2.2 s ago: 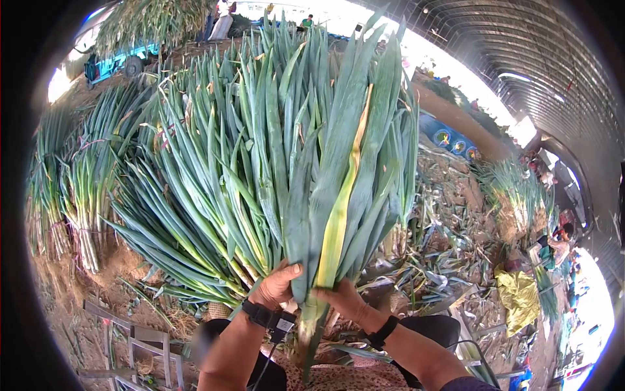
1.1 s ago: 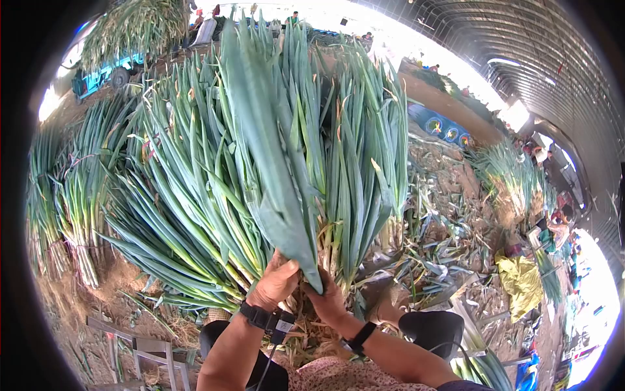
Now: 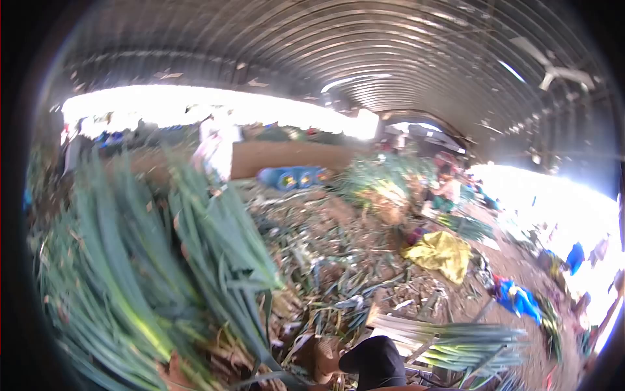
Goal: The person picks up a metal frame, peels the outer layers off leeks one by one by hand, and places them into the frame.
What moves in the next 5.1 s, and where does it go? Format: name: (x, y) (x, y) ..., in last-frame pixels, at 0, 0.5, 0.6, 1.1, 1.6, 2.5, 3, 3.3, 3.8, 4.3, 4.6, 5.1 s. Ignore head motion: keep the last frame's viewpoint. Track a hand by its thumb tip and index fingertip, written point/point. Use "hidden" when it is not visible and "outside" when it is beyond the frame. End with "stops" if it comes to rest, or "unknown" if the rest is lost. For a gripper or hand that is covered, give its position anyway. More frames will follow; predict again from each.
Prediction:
large leek with thick white stalk: (154, 337) (180, 347) (184, 345) (177, 347) (168, 345) (185, 344) (159, 345) (133, 361) outside hidden hidden outside
left hand: (174, 358)/(165, 349) (197, 365)/(193, 358) (201, 367)/(198, 358) (197, 369)/(191, 358) (183, 362)/(188, 355) (193, 360)/(195, 348) (171, 346)/(161, 338) (136, 353)/(135, 356) outside unknown
right hand: outside/(229, 384) (234, 390)/(227, 386) (232, 388)/(226, 384) (225, 390)/(220, 386) (221, 390)/(218, 375) (224, 372)/(223, 369) outside outside outside outside/(388, 386) outside/(289, 390) outside

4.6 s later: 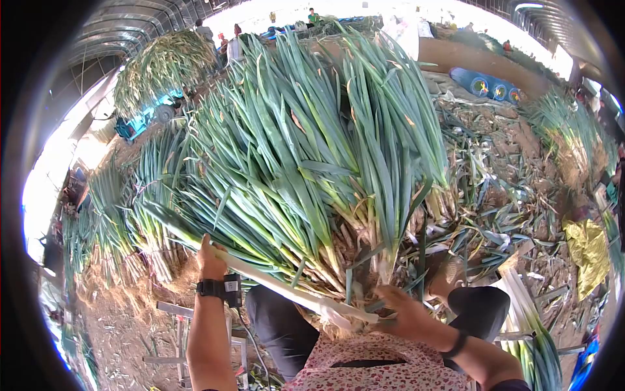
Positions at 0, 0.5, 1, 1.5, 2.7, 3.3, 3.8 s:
large leek with thick white stalk: (200, 244) (224, 258) (217, 249) (210, 244) (192, 248) (182, 246) (188, 247)
left hand: (207, 235)/(210, 242) (236, 254)/(235, 258) (222, 248)/(228, 250) (223, 242)/(221, 247) (201, 244)/(199, 247) (185, 252)/(199, 240) (189, 251)/(203, 243)
right hand: (376, 327)/(381, 289) (345, 332)/(343, 330) (337, 330)/(335, 315) (301, 335)/(304, 328) (309, 331)/(312, 324) (334, 313)/(339, 310) (309, 337)/(312, 330)

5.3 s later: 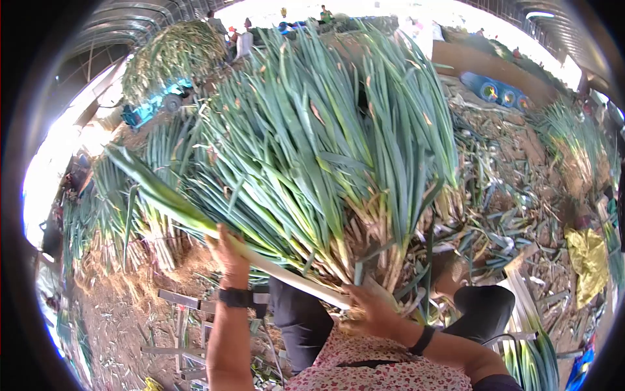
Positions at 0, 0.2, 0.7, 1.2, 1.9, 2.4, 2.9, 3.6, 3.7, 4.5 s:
large leek with thick white stalk: (210, 230) (223, 223) (247, 210) (265, 199) (348, 178) (478, 216) (487, 236) (491, 235) (493, 235) (503, 239)
left hand: (222, 224)/(215, 224) (214, 226)/(231, 218) (240, 206)/(259, 204) (264, 205)/(274, 199) (349, 183)/(364, 184) (476, 223)/(475, 225) (486, 234)/(484, 239) (494, 241)/(482, 236) (497, 241)/(485, 236) (507, 244)/(495, 240)
right hand: (348, 321)/(350, 287) (340, 316)/(341, 294) (373, 307)/(372, 297) (371, 318)/(372, 310) (555, 346)/(557, 344) outside outside (541, 343)/(542, 346) (540, 340)/(542, 344) (545, 339)/(545, 341)

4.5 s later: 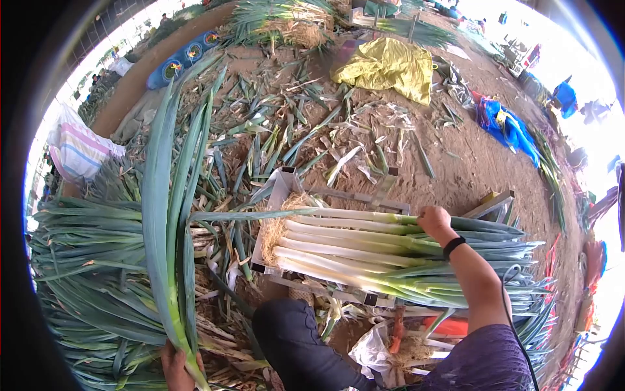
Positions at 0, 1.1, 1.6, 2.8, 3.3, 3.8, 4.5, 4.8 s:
large leek with thick white stalk: (178, 332) (174, 338) (150, 362) (144, 376) (152, 370) (370, 298) (413, 211) (401, 213)
left hand: (177, 348)/(180, 335) (166, 348)/(180, 343) (132, 353)/(153, 354) outside outside (212, 384)/(195, 351) (324, 221)/(323, 212) (348, 223)/(342, 211)
right hand: (421, 219)/(423, 218) (549, 228)/(550, 226) (335, 287)/(328, 268) (137, 382)/(133, 368) outside/(146, 390) (393, 299)/(373, 286) (424, 216)/(421, 203) (412, 219)/(407, 206)

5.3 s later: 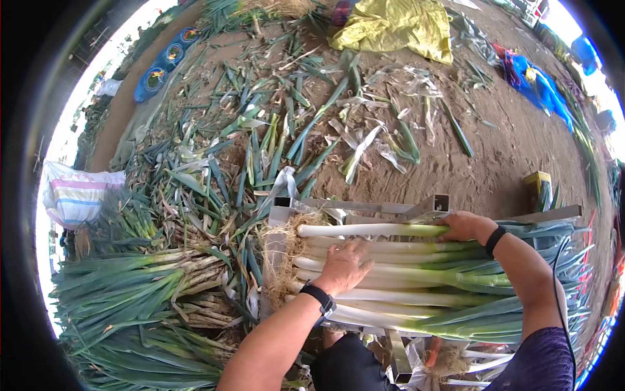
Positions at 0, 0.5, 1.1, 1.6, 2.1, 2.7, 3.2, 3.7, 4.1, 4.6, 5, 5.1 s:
large leek with thick white stalk: (430, 231) (434, 229) (441, 242) (437, 242) (427, 243) hidden hidden hidden hidden hidden hidden hidden
leek with dirty outer skin: hidden hidden hidden hidden (222, 373) (222, 373) (220, 373) outside outside outside outside outside
left hand: (369, 264)/(367, 244) (342, 246)/(342, 223) (337, 250)/(341, 226) (339, 252)/(342, 228) outside outside outside outside outside outside outside outside
right hand: (438, 245)/(437, 227) (447, 239)/(449, 219) (454, 249)/(449, 233) (452, 249)/(446, 233) (453, 251)/(449, 228) (250, 384)/(243, 369) (224, 386)/(221, 366) outside outside (201, 377)/(198, 369) (214, 389)/(212, 384) outside

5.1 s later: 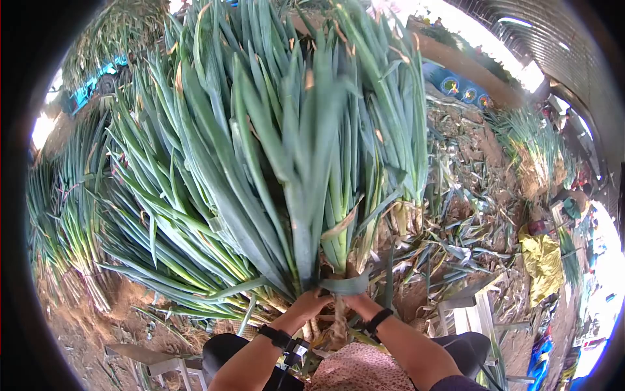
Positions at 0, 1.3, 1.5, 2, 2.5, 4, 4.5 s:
leek with dirty outer skin: (308, 269) (277, 301) (288, 314) (365, 300) (336, 252) (319, 269) (359, 296)
long green leek leaf: hidden hidden hidden (401, 183) (450, 217) hidden hidden
long green leek leaf: hidden hidden hidden hidden (240, 365) (279, 359) hidden
left hand: (329, 298)/(326, 290) (299, 346)/(308, 321) (318, 349)/(316, 320) (373, 316)/(388, 292) (357, 285)/(345, 271) (339, 291)/(325, 268) (365, 314)/(380, 288)
right hand: (334, 280)/(334, 275) (350, 387)/(352, 368) (355, 368)/(364, 339) (382, 353)/(388, 326) (369, 356)/(373, 347) (374, 351)/(380, 337) (367, 344)/(374, 317)

